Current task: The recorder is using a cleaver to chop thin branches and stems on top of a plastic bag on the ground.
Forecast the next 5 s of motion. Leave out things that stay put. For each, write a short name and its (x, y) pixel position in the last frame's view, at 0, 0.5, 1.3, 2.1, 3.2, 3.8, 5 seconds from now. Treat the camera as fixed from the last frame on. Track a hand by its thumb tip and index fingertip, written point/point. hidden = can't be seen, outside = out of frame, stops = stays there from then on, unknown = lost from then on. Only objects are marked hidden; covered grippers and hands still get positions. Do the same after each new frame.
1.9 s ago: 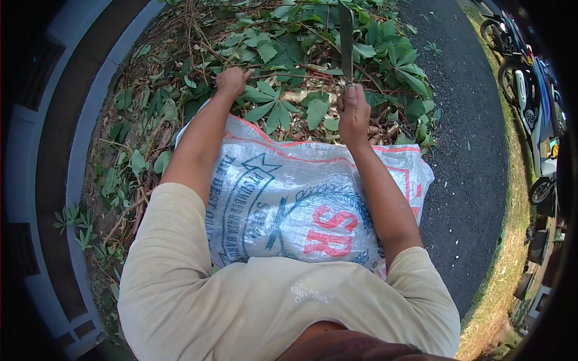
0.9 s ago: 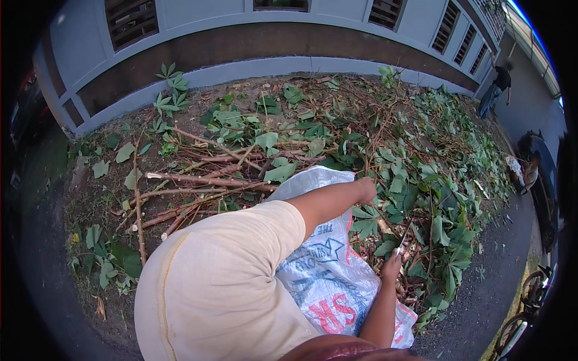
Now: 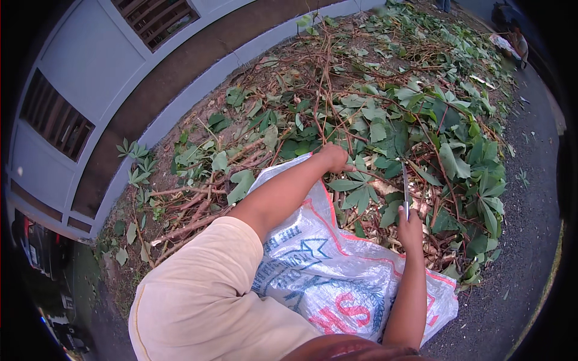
thin forked cassava branch: (323, 113) (322, 100) (320, 100) (324, 98) (323, 98) (323, 102) (320, 97)
left hand: (354, 173)/(338, 167) (355, 170)/(335, 161) (354, 170)/(338, 159) (361, 172)/(339, 157) (360, 172)/(341, 155) (353, 183)/(338, 163) (358, 174)/(337, 159)
right hand: (403, 208)/(405, 215) (410, 209)/(408, 214) (406, 207)/(406, 214) (399, 215)/(401, 221) (405, 208)/(400, 221) (410, 208)/(402, 221) (397, 210)/(394, 221)

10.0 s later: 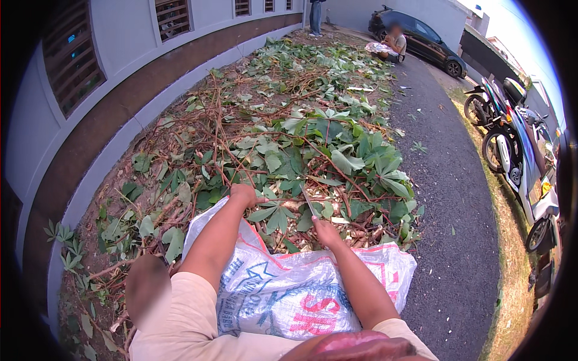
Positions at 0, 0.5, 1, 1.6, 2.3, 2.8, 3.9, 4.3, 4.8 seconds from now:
steel cleaver: (309, 202) (307, 199) (310, 201) (313, 197) (327, 177) (338, 162) (365, 174) (340, 172) (317, 175)
white printed woven plastic sack: (295, 288) (295, 288) (295, 288) (295, 288) (295, 288) (243, 277) (271, 290) (265, 287) (277, 292)
thin forked cassava branch: (219, 149) (219, 147) (220, 146) (223, 156) (209, 163) (187, 176) stops
left hand: (268, 202)/(246, 197) (268, 201)/(245, 196) (269, 201)/(246, 195) (270, 201)/(252, 194) (265, 198)/(256, 193) (217, 222)/(208, 216) (203, 222)/(218, 219) (207, 232)/(226, 222) (216, 252)/(236, 236)
right hand: (313, 217)/(316, 230) (314, 216)/(315, 230) (316, 214)/(316, 232) (321, 211)/(317, 229) (321, 209)/(325, 207) (347, 174)/(351, 187) (371, 179)/(367, 193) (358, 168)/(356, 182) (338, 175)/(331, 192)

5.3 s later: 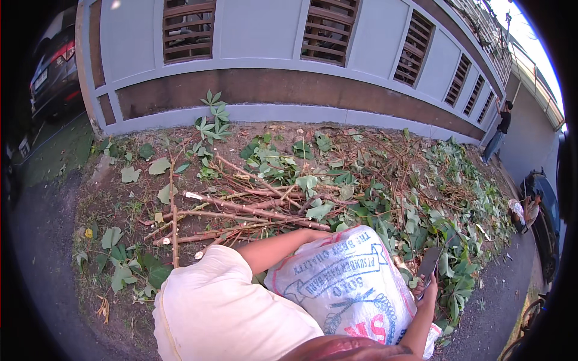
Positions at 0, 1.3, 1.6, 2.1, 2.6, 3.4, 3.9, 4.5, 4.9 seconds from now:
steel cleaver: (428, 265) (427, 270) (414, 274) (417, 271) (418, 273) (413, 270) (413, 271) (451, 264) (419, 271)
white printed woven plastic sack: (348, 289) (357, 303) stops
thin forked cassava branch: (393, 185) (397, 195) (391, 205) (392, 206) (392, 209) (394, 208) (398, 194) (395, 203) (393, 206)
left hand: (344, 235)/(346, 240) (404, 242)/(394, 234) (395, 250)/(388, 243) (392, 252)/(387, 247) (394, 254)/(388, 250) (398, 258)/(394, 254) (389, 240)/(392, 230) (394, 251)/(384, 241) (387, 254)/(378, 242)
right hand: (435, 274)/(424, 278) (420, 283)/(411, 288) (409, 284)/(401, 292) (414, 281)/(404, 290) (418, 284)/(407, 291) (409, 282)/(395, 291) (412, 283)/(397, 293) (440, 279)/(427, 281) (416, 280)/(405, 287)

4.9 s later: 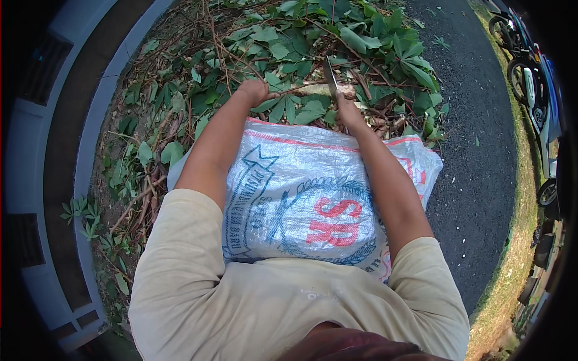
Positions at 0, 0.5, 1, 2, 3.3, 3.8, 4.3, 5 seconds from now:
steel cleaver: (331, 78) (326, 69) (359, 32) (319, 80) (323, 64) (282, 128) (332, 79) (354, 50)
long cassava branch with a hanging leaf: hidden hidden hidden hidden hidden (51, 60) (58, 112) (246, 99)
left hand: (277, 97)/(258, 96) (277, 100)/(258, 99) (290, 90)/(272, 91) (289, 93)/(273, 93) unknown
right hand: (339, 89)/(336, 105) (337, 88)/(337, 101) (357, 67)/(342, 78) (329, 89)/(325, 106) (331, 81)/(328, 99) (300, 141)/(310, 145) (329, 99)/(338, 97) (352, 69)/(343, 86)

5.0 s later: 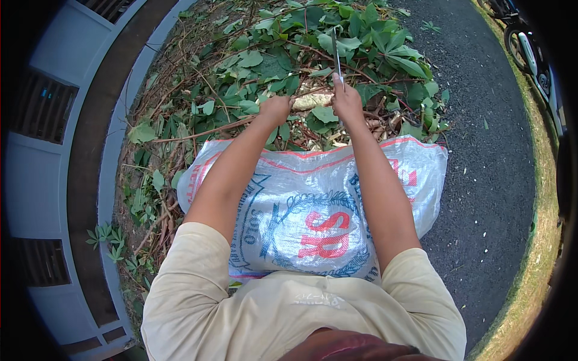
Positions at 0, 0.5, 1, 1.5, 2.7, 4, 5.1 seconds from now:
steel cleaver: (336, 56) (316, 90) (326, 76) (321, 87) (326, 27) (328, 52) (320, 88)
left hand: (293, 101)/(286, 103) (280, 114)/(266, 103) (264, 129)/(257, 132) (259, 122)/(253, 121) (266, 103)/(259, 109) (252, 118)/(253, 115) (270, 119)/(270, 117)
right hand: (337, 76)/(333, 94) (322, 102)/(331, 118) (330, 92)/(339, 107) (324, 103)/(333, 119) (334, 64)/(324, 82) (336, 75)/(330, 93) (327, 102)/(328, 117)

